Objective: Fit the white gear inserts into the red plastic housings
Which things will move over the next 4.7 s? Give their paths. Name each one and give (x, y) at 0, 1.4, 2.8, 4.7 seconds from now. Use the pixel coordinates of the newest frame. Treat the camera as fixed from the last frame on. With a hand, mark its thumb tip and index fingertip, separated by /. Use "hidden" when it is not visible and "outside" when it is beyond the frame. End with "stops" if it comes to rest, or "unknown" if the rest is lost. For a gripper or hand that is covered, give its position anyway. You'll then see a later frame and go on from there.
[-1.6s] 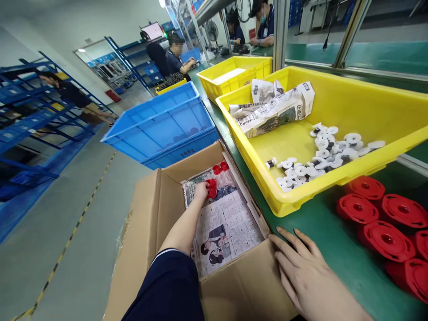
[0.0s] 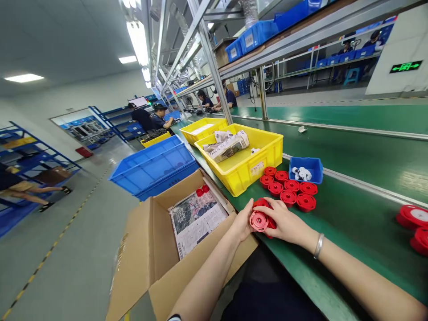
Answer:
bunch of red plastic housings: (261, 217) (266, 212) (259, 187) (258, 189)
pair of red plastic housings: (202, 191) (202, 191) (202, 191) (209, 206)
left hand: (251, 200)/(263, 209) (264, 202)/(267, 193) (256, 190)/(255, 183) (201, 196)/(207, 200)
right hand: (269, 229)/(254, 211) (264, 222)/(263, 200) (272, 211)/(257, 199) (247, 224)/(238, 210)

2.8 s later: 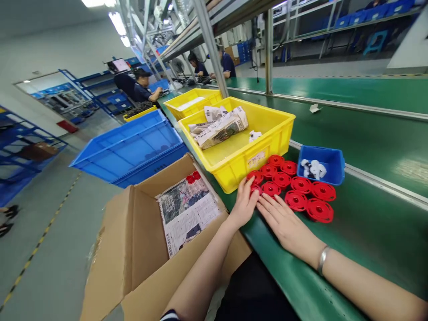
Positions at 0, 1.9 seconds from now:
pair of red plastic housings: (193, 177) (195, 198)
left hand: (257, 191)/(255, 178) (186, 192)/(194, 196)
right hand: (275, 219)/(257, 204) (242, 234)/(232, 217)

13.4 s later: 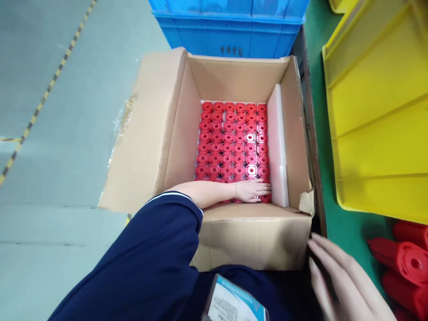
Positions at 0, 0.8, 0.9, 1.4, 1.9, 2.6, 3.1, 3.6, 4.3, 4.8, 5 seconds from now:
white foam sheet: (280, 185) (279, 184) (279, 183) (279, 183) (278, 182) (279, 181) (283, 183) (288, 180) (293, 173) (295, 173) (297, 174)
left hand: (261, 201)/(270, 195) (261, 200)/(271, 195) (261, 200)/(271, 196) (260, 202)/(271, 196) (258, 204)/(270, 197) (257, 203)/(271, 196) (257, 200)/(271, 196) (259, 192)/(274, 196) (267, 179)/(277, 191) (266, 184)/(282, 193) (266, 185)/(280, 194)

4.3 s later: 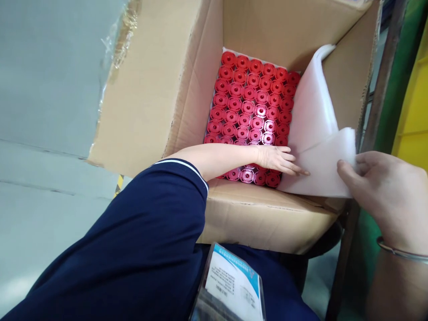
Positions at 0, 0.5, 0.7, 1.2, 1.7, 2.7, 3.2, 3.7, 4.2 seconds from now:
white foam sheet: (321, 165) (323, 166) (326, 167) (395, 173) hidden hidden hidden outside outside
left hand: (287, 165)/(294, 180) (284, 171)/(298, 183) (283, 171)/(295, 184) (305, 170)/(321, 186) (326, 201)/(372, 254) unknown
right hand: (341, 168)/(350, 178) (341, 174)/(349, 169) (344, 180)/(353, 172) outside unknown

